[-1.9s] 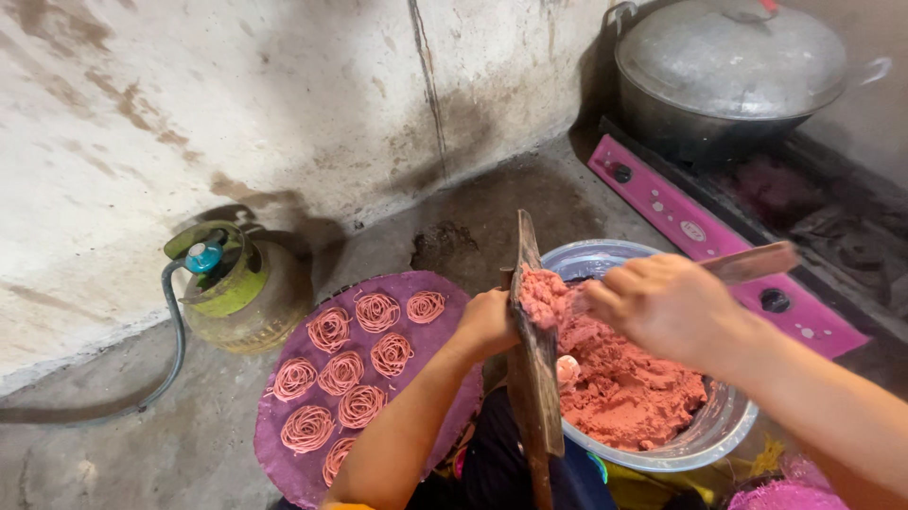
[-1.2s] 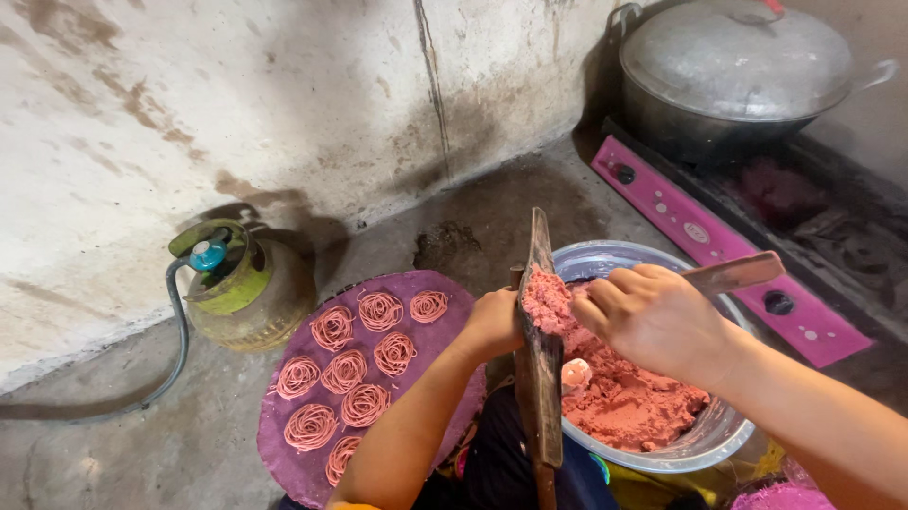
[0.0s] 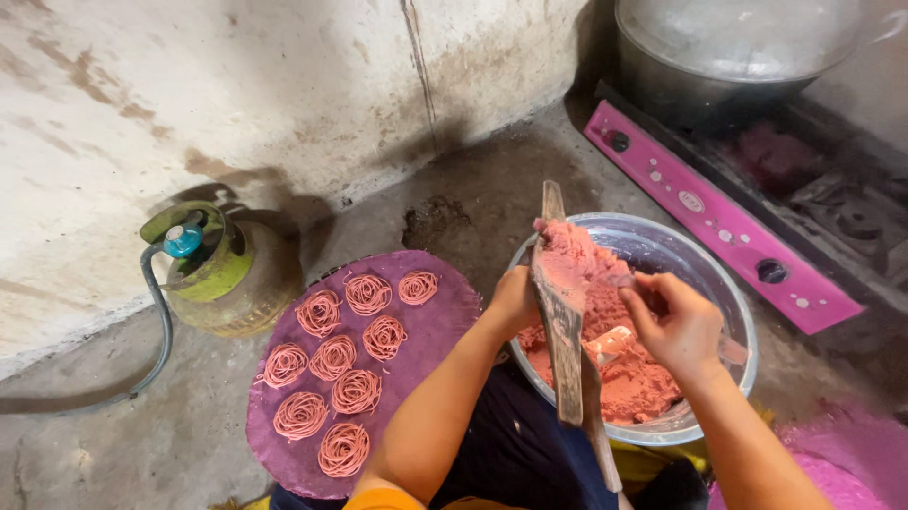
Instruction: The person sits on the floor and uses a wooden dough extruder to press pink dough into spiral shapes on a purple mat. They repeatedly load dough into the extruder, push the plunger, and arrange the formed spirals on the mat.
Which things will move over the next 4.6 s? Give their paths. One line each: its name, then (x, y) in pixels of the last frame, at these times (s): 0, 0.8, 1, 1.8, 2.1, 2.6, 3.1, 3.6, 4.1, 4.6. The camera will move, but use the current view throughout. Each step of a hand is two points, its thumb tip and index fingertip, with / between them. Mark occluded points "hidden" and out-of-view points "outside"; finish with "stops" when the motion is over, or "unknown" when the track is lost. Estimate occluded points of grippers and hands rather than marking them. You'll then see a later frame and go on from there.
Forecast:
wooden extruder half with metal barrel: (559, 297) (413, 303) (441, 325) (477, 300) (457, 308) (395, 334) (414, 369) (423, 371) (411, 389) (412, 410)
wooden extruder half with white plunger: (593, 382) (538, 359) (568, 305) (554, 239) (477, 258) (459, 292) (459, 332) (463, 344) (458, 359) (464, 385)
flat wooden spatula: (678, 320) (669, 417) stops
left hand: (549, 295)/(544, 288) (444, 326)/(454, 286) (452, 331)/(471, 296) (491, 323)/(490, 296) (473, 323)/(471, 302) (395, 356)/(398, 275) (296, 289)/(303, 256) (260, 298)/(291, 307) (232, 312)/(263, 329) (222, 332)/(256, 353)
right hand: (628, 297)/(640, 288) (604, 343)/(520, 362) (601, 303)/(550, 296) (555, 345)/(576, 242) (504, 364)/(497, 257) (522, 377)/(473, 353) (533, 353)/(500, 372) (538, 372)/(530, 373) (558, 400)/(540, 375) (565, 425)/(553, 391)

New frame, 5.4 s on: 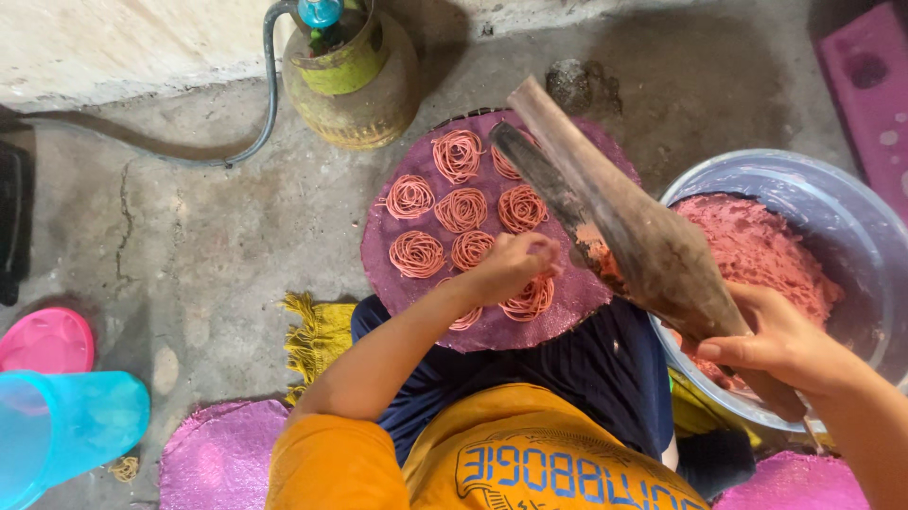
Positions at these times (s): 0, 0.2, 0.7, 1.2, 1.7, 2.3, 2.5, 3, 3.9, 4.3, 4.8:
wooden extruder half with metal barrel: (596, 252) (617, 242) (605, 234) (603, 243) (603, 235) (598, 253) (600, 250) (663, 205) (625, 210) (620, 205) (614, 206)
wooden extruder half with white plunger: (661, 255) (683, 245) (667, 222) (656, 231) (666, 229) (668, 258) (668, 251) (722, 202) (668, 197) (665, 192) (649, 187)
left hand: (551, 252)/(545, 263) (533, 299)/(525, 256) (428, 33)/outside (456, 76)/(513, 47) (434, 55)/(502, 25) (487, 95)/(557, 78) (606, 201)/(623, 206) (572, 256)/(571, 223) (526, 41)/(544, 12) (526, 38)/outside (478, 12)/outside
right hand: (706, 353)/(686, 312) (722, 344)/(699, 309) (731, 288)/(676, 286) (709, 284)/(691, 296) (725, 311)/(706, 277) (726, 338)/(703, 301) (719, 329)/(700, 296) (759, 285)/(739, 263) (709, 227)/(694, 247) (719, 239)/(701, 229) (696, 231)/(686, 211)

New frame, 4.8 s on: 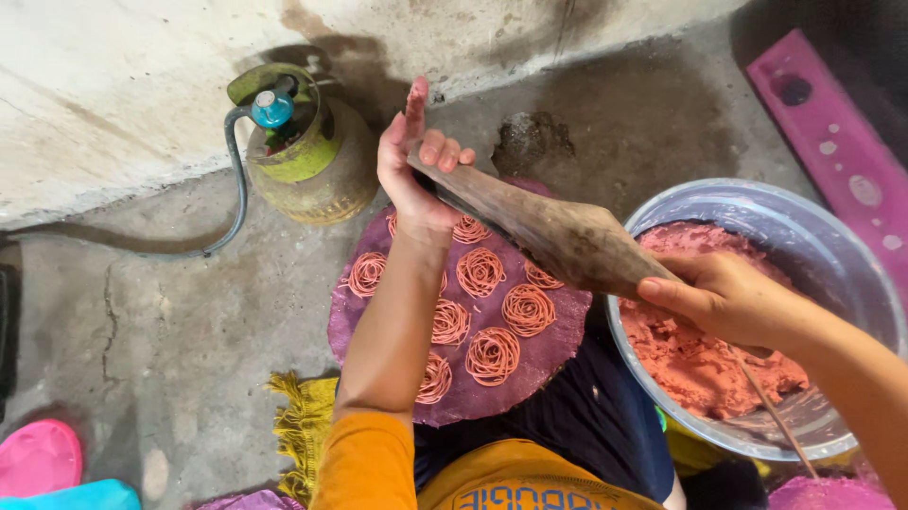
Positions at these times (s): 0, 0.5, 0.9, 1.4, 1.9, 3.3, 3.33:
wooden extruder half with metal barrel: (556, 269) (581, 267) (599, 235) (709, 244) (758, 345) stops
wooden extruder half with white plunger: (585, 248) (620, 254) (647, 231) (758, 249) (796, 344) (799, 357) (798, 357)
left hand: (400, 117)/(420, 81) (556, 206)/(577, 214) (569, 228)/(577, 236) (492, 254)/(466, 200) (307, 317)/(314, 303) (423, 222)/(434, 206) (423, 220)/(436, 202)
right hand: (636, 284)/(629, 260) (670, 302)/(655, 283) (695, 281)/(678, 267) (795, 330)/(758, 329) (774, 406)/(759, 427) (776, 414)/(754, 410) (775, 416)/(751, 413)

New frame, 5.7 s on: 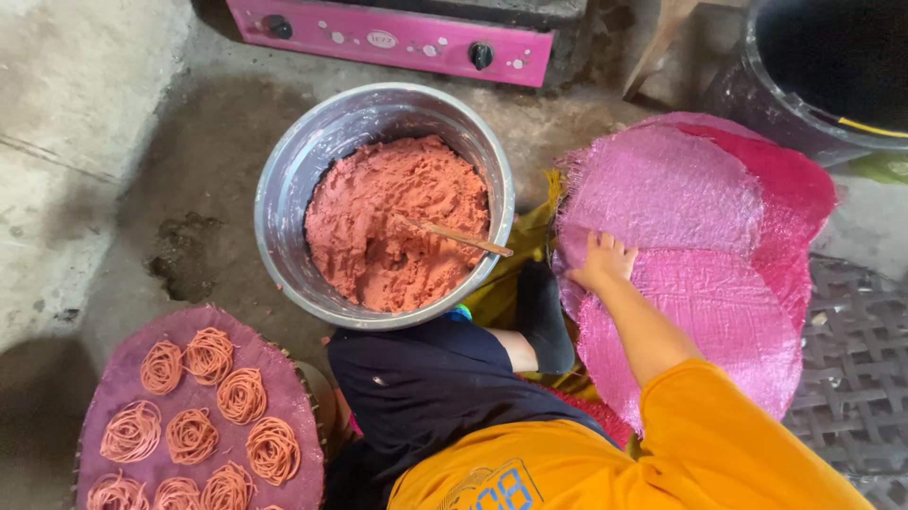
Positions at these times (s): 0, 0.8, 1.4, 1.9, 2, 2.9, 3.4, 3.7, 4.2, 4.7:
wooden extruder half with metal barrel: hidden hidden outside outside outside outside outside (210, 501) (257, 440) (230, 486)
wooden extruder half with white plunger: hidden hidden outside outside outside outside (161, 500) (202, 458) (245, 409) (241, 430)
plain round purple woven mat: (660, 198) (680, 88) (183, 352) (242, 425) (271, 397) (250, 408) (184, 473) stops
right hand: (574, 265)/(595, 234) outside (24, 422)/(65, 408) (158, 354)/(151, 322) (267, 294)/(263, 254) (275, 297)/(256, 277) (241, 501)/(273, 496) (277, 382)/(351, 414) (293, 370)/(342, 377) (324, 364)/(343, 350)

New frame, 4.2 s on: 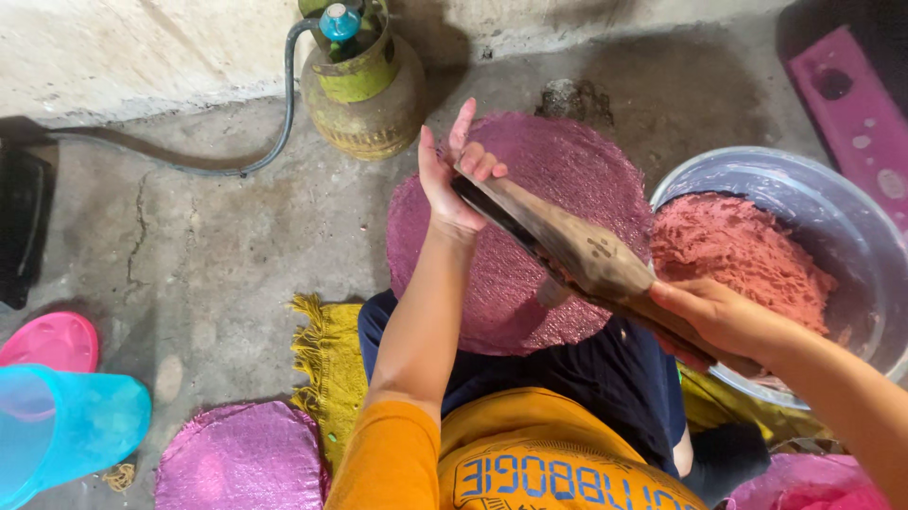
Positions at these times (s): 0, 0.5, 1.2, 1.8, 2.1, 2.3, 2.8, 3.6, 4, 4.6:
wooden extruder half with metal barrel: (575, 280) (565, 286) (580, 299) (578, 271) (611, 234) (620, 235) (606, 240) (740, 296) (709, 240) (634, 180)
wooden extruder half with white plunger: (602, 262) (627, 278) (642, 293) (638, 273) (667, 239) (683, 240) (665, 243) (847, 254) outside (805, 222)
flat wooden spatula: (792, 372) (792, 372) (792, 372) (792, 372) (792, 372) (792, 372) (792, 372) (792, 372) (792, 372) (744, 336)
left hand: (424, 130)/(474, 104) (409, 120)/(456, 104) (431, 122)/(475, 129) (575, 239)/(597, 261) (564, 225)/(573, 247) (548, 261)/(541, 269) (523, 289)/(510, 233) (708, 292)/(707, 276) (745, 229)/(740, 210) (688, 208)/(689, 168)
right hand: (651, 286)/(648, 327) (689, 317)/(678, 319) (710, 343)/(699, 347) (702, 333)/(695, 327) (726, 303)/(706, 304) (739, 310)/(713, 301) (730, 319)/(702, 299) (781, 283)/(831, 227) outside (745, 341)/(758, 330)

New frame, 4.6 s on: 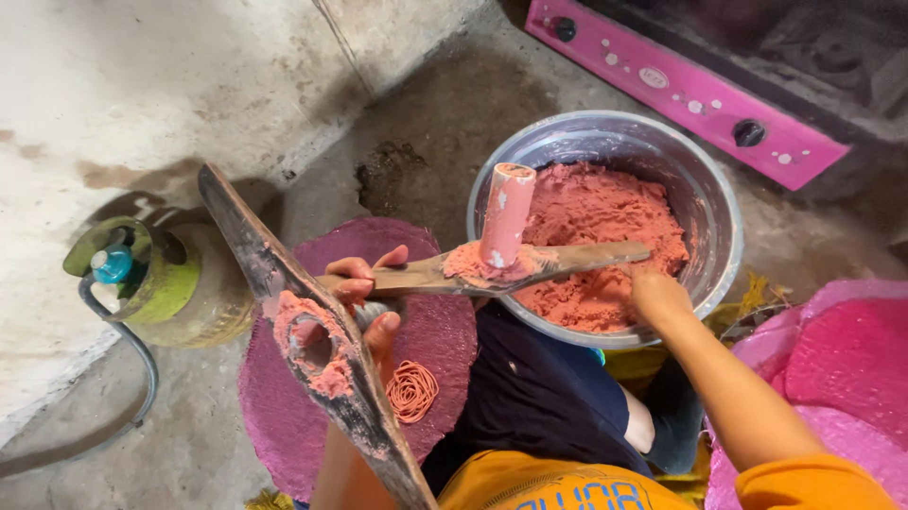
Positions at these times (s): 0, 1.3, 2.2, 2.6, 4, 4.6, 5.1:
wooden extruder half with metal barrel: (315, 344) (450, 255) (516, 249) (512, 246) (501, 238) (511, 231) (529, 213)
wooden extruder half with white plunger: (494, 266) (497, 345) (533, 317) (533, 310) (509, 315) (546, 287) (547, 284)
flat wooden spatula: (631, 276) (673, 214) (755, 178) (786, 120) (704, 169) (613, 247) (656, 250)
left hand: (398, 316)/(357, 299) (471, 273)/(468, 255) (513, 243)/(506, 223) (505, 238)/(496, 227) (501, 231)/(484, 220) (509, 228)/(500, 208) (517, 206)/(503, 202)
right hand: (631, 285)/(636, 266) (714, 228)/(677, 215) (627, 209)/(599, 195) (717, 157)/(714, 118) (685, 191)/(690, 142) (628, 251)/(623, 242) (619, 247)/(635, 225)

